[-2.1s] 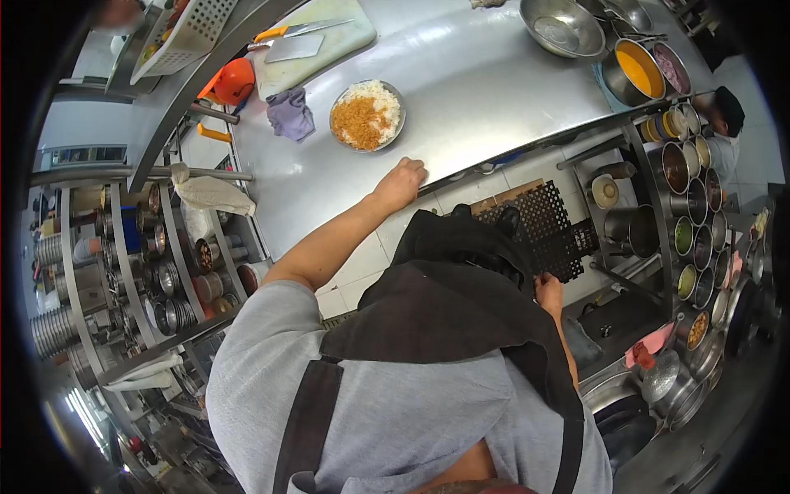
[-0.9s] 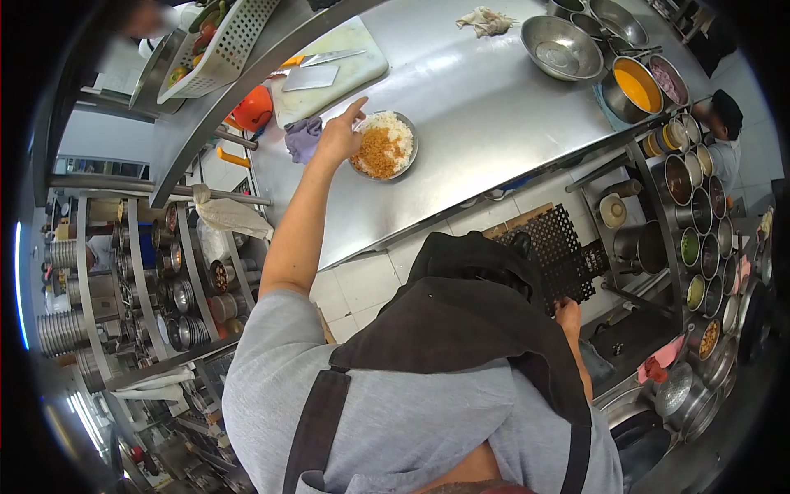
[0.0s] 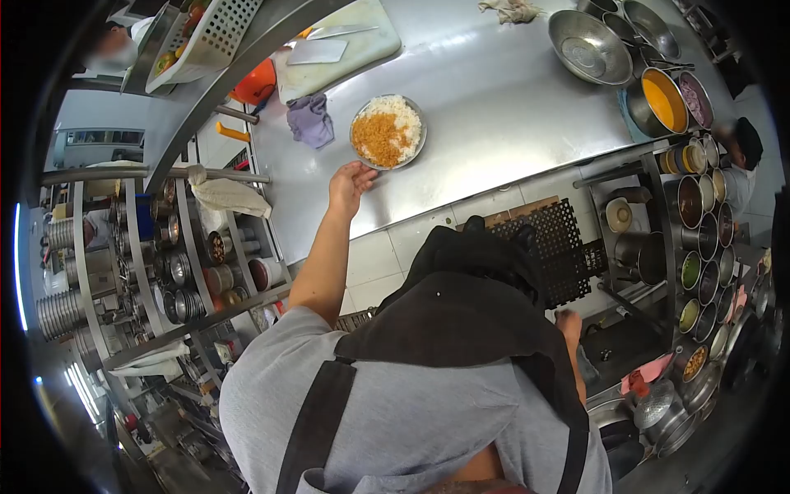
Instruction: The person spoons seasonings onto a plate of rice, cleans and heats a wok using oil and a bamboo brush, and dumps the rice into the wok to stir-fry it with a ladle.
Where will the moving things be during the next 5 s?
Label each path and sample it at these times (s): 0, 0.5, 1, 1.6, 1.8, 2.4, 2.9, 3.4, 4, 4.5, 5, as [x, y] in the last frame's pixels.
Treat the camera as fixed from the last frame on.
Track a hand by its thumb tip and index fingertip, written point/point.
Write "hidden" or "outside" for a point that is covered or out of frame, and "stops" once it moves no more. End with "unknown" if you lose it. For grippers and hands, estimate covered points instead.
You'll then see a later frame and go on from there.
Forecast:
metal plate of rice: [388, 132] [388, 132] [378, 104] [449, 105] [476, 98] [490, 86] [490, 86] [490, 86] hidden hidden hidden
long steel ladle with wooden grip: hidden hidden [534, 448] [536, 463] [536, 467] [537, 480] [521, 451] [543, 464] outside outside outside
left hand: [356, 164]/[362, 161] [370, 158]/[371, 152] [383, 129]/[389, 123] [429, 127]/[434, 124] [458, 121]/[456, 114] [533, 237]/[532, 230] [612, 289]/[613, 282] [630, 324]/[627, 316] outside outside outside
right hand: [557, 309]/[561, 311] [553, 272]/[556, 274] [563, 315]/[563, 314] [578, 311]/[578, 311] [585, 308]/[584, 311] [526, 439]/[516, 441] [496, 416]/[490, 421] [520, 448]/[515, 446] [429, 477]/[424, 477] [424, 490]/[420, 490] outside

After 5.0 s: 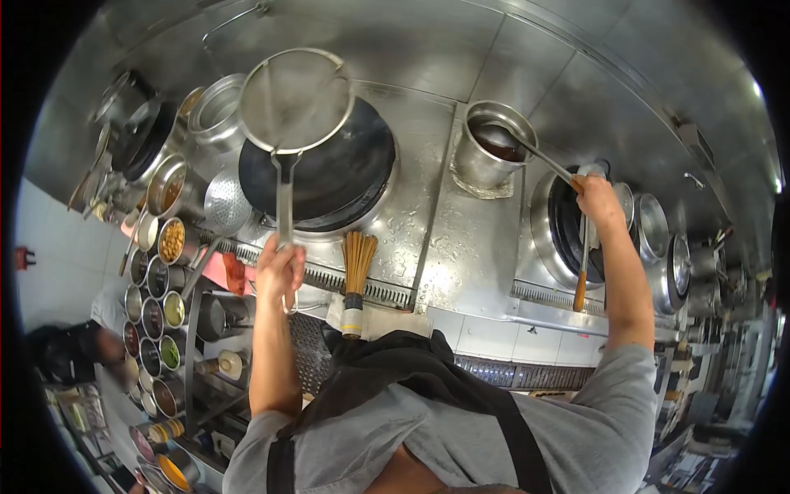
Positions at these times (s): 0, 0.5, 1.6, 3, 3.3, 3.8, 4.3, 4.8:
long steel ladle with wooden grip: [538, 153] [521, 159] [408, 154] [505, 156] [510, 159] [498, 137] [301, 162] [387, 88]
round mesh strainer: [296, 101] [218, 184] [211, 179] [236, 182] [220, 196] [210, 179] [178, 213] [197, 168]
left hand: [291, 241]/[293, 227] [244, 301]/[243, 290] [213, 299]/[214, 288] [238, 307]/[239, 298] [229, 316]/[231, 305] [210, 297]/[212, 287] [197, 318]/[197, 311] [202, 303]/[207, 298]
right hand: [583, 187]/[576, 176] [561, 159]/[565, 153] [503, 190]/[509, 178] [542, 150]/[547, 152] [551, 157]/[567, 149] [577, 185]/[581, 171] [386, 162]/[385, 144] [495, 124]/[484, 104]

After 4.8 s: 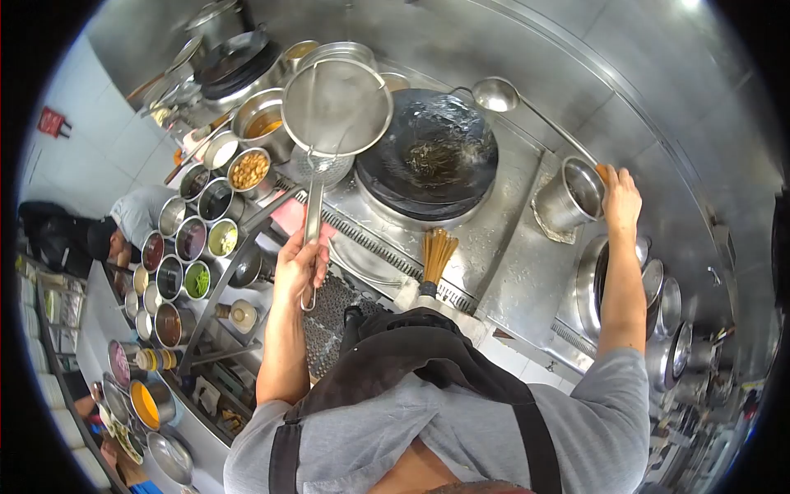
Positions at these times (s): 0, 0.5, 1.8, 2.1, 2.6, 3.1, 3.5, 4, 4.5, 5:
metal plate of rice: hidden hidden outside outside outside [160, 459] [139, 424] [133, 406] [132, 405] [127, 395]
long steel ladle with wooden grip: [553, 126] [524, 270] hidden hidden hidden hidden hidden hidden hidden hidden
round mesh strainer: [337, 107] [608, 177] hidden hidden hidden hidden hidden hidden hidden hidden
metal seasoning spoon: hidden hidden hidden hidden [112, 319] [116, 304] [119, 298] [116, 297] [124, 299] [109, 298]
left hand: [318, 236]/[323, 233] [554, 216]/[557, 215] [247, 493]/[248, 490] outside outside [169, 467]/[169, 469] [147, 435]/[146, 437] [139, 420]/[138, 421] [138, 419]/[137, 420] [134, 411]/[132, 412]
right hand: [611, 184]/[608, 166] [516, 326]/[520, 323] [262, 344]/[262, 341] [202, 353]/[201, 349] [123, 305]/[126, 302] [118, 304]/[119, 300] [125, 293]/[128, 292] [124, 296]/[125, 296] [128, 292]/[131, 293] [113, 286]/[116, 285]

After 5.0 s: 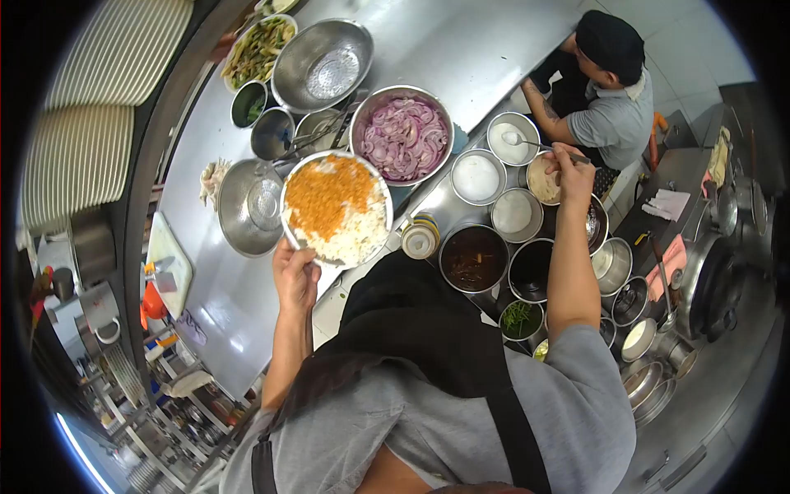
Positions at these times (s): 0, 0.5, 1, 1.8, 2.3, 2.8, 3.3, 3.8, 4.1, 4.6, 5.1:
metal plate of rice: [336, 209] [360, 209] [342, 219] [342, 222] [340, 218] [349, 221] [355, 211] [363, 209] [363, 210] [366, 212] [357, 219]
metal seasoning spoon: [539, 146] [406, 214] [497, 191] [494, 184] [494, 190] [519, 176] [563, 186] [559, 187] [567, 192] [497, 203] [425, 219]
left hand: [311, 246]/[305, 227] [333, 240]/[327, 232] [317, 254]/[313, 241] [314, 258]/[311, 241] [315, 252]/[311, 242] [322, 253]/[316, 245] [324, 246]/[319, 236] [330, 241]/[326, 233] [330, 243]/[326, 232] [335, 241]/[331, 233] [331, 246]/[326, 239]
right hand: [557, 143]/[554, 142] [465, 190]/[458, 179] [504, 183]/[504, 179] [508, 178]/[505, 176] [521, 183]/[517, 179] [552, 186]/[550, 173] [572, 183]/[571, 182] [569, 184]/[566, 182] [581, 191]/[578, 189] [542, 189]/[537, 181] [490, 216]/[481, 206]

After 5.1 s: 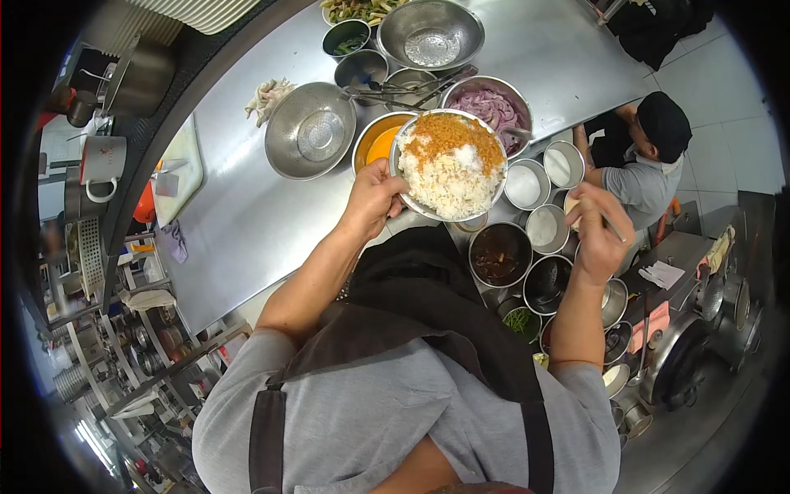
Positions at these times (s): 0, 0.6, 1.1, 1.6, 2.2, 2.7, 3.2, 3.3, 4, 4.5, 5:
metal plate of rice: [448, 165] [439, 164] [442, 164] [435, 160] [441, 162] [441, 165] [440, 168] [440, 169] [440, 168] [424, 168] [394, 178]
metal seasoning spoon: [559, 167] [541, 189] [542, 190] [571, 170] [585, 183] [590, 194] [590, 194] [592, 193] [607, 155] [594, 239] [542, 205]
right hand: [583, 192]/[578, 184] [549, 188]/[547, 187] [548, 190]/[547, 188] [580, 168]/[578, 169] [598, 185]/[595, 184] [603, 196]/[601, 194] [603, 198]/[600, 196] [605, 196]/[602, 194] [612, 180]/[612, 171] [597, 248]/[596, 244] [549, 211]/[549, 207]

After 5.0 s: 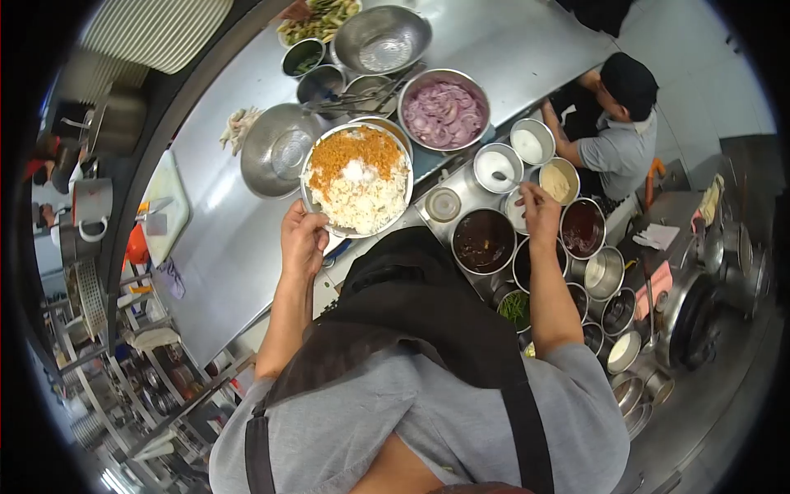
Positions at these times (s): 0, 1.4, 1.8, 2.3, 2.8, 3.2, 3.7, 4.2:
metal plate of rice: [357, 179] [302, 211] [273, 234] [240, 246] stops
left hand: [323, 212]/[319, 202] [284, 247]/[277, 251] [268, 267]/[263, 265] [240, 271]/[237, 275] [230, 269]/[227, 272] [224, 281]/[226, 280] [206, 280]/[209, 277] [191, 279]/[179, 267]
right hand: [521, 188]/[521, 183] [478, 142]/[481, 140] [490, 145]/[489, 134] [499, 193]/[501, 186] [433, 261]/[436, 251] [430, 305]/[445, 293] [436, 330]/[445, 319] [433, 332]/[441, 325]

